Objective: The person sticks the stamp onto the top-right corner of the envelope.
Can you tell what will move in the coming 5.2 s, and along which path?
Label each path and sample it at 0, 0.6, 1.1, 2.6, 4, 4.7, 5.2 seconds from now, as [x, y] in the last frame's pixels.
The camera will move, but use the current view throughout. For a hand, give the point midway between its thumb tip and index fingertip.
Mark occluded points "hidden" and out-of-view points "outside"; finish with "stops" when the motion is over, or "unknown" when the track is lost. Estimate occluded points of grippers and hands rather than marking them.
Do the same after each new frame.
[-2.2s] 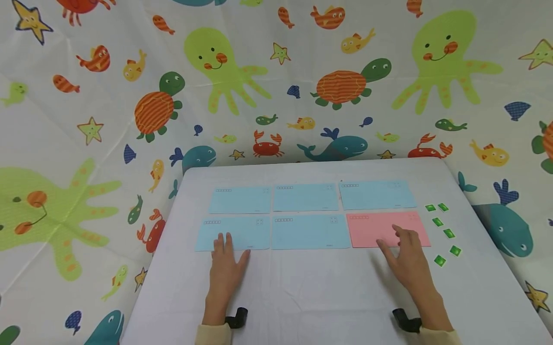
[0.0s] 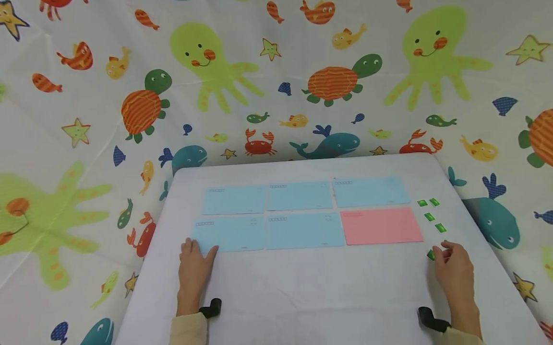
green postage stamp: [431, 255] [431, 255] [432, 254] [439, 253] [430, 241] [407, 232] [402, 229]
right hand: [439, 247] [442, 255] [434, 256] [441, 251] [432, 241] [410, 233] [404, 227]

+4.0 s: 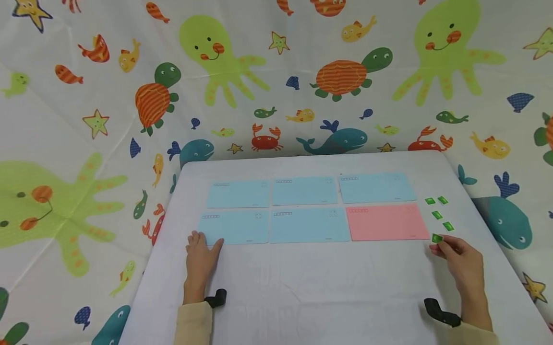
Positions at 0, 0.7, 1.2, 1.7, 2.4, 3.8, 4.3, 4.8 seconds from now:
green postage stamp: [436, 239] [414, 230] [408, 226] [397, 221] [363, 209] [330, 201] [315, 199] [299, 204]
right hand: [439, 240] [416, 231] [410, 224] [398, 217] [363, 208] [329, 200] [310, 199] [293, 205]

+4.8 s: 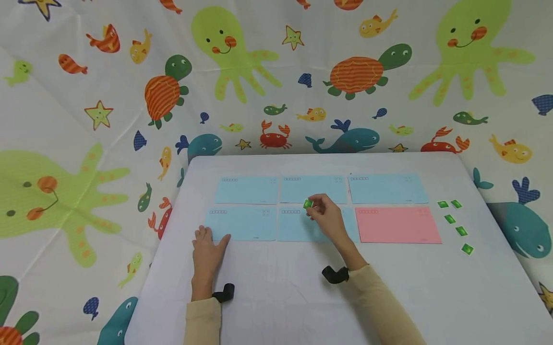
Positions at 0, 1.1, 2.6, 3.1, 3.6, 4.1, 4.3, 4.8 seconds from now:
green postage stamp: [308, 204] [277, 209] [261, 213] stops
right hand: [303, 205] [272, 209] [255, 212] stops

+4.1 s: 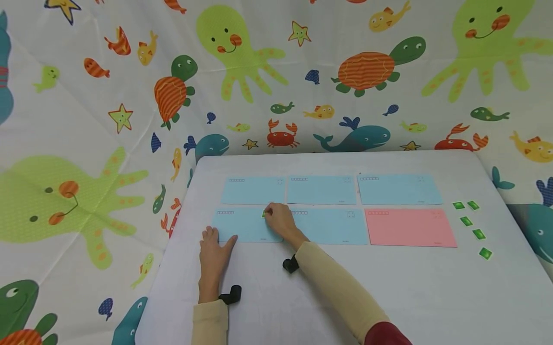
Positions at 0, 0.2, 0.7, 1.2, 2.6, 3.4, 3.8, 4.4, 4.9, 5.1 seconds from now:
right hand: [261, 213] [261, 213] [261, 213] [261, 213] [260, 215] [266, 212] [270, 210] [280, 212] [292, 216] [299, 217]

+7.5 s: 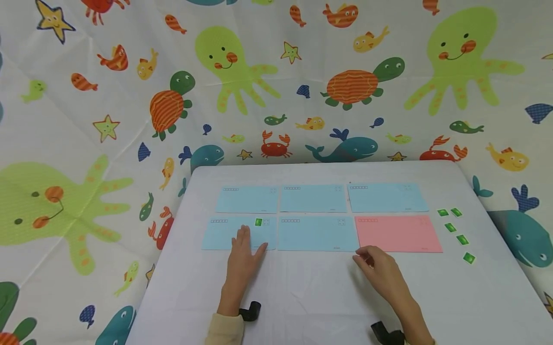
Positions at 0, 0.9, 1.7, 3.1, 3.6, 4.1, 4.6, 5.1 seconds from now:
left hand: [250, 238] [280, 239] stops
right hand: [351, 258] [352, 269] [351, 271] [394, 261] [412, 254] [436, 252] [451, 253] [462, 256]

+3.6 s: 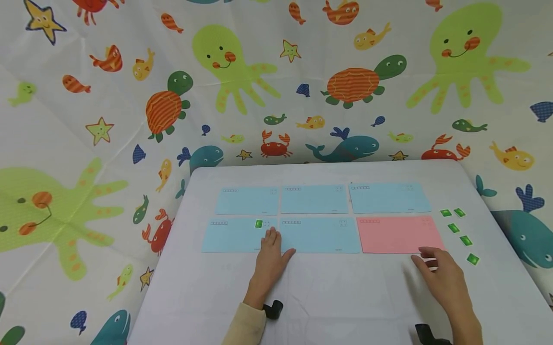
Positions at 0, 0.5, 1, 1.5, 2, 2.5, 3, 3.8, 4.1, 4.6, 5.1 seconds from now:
right hand: [415, 256] [439, 254] [454, 254] [465, 257] [478, 262] [477, 262] [476, 261] [477, 262] [477, 260] [477, 257] [475, 251]

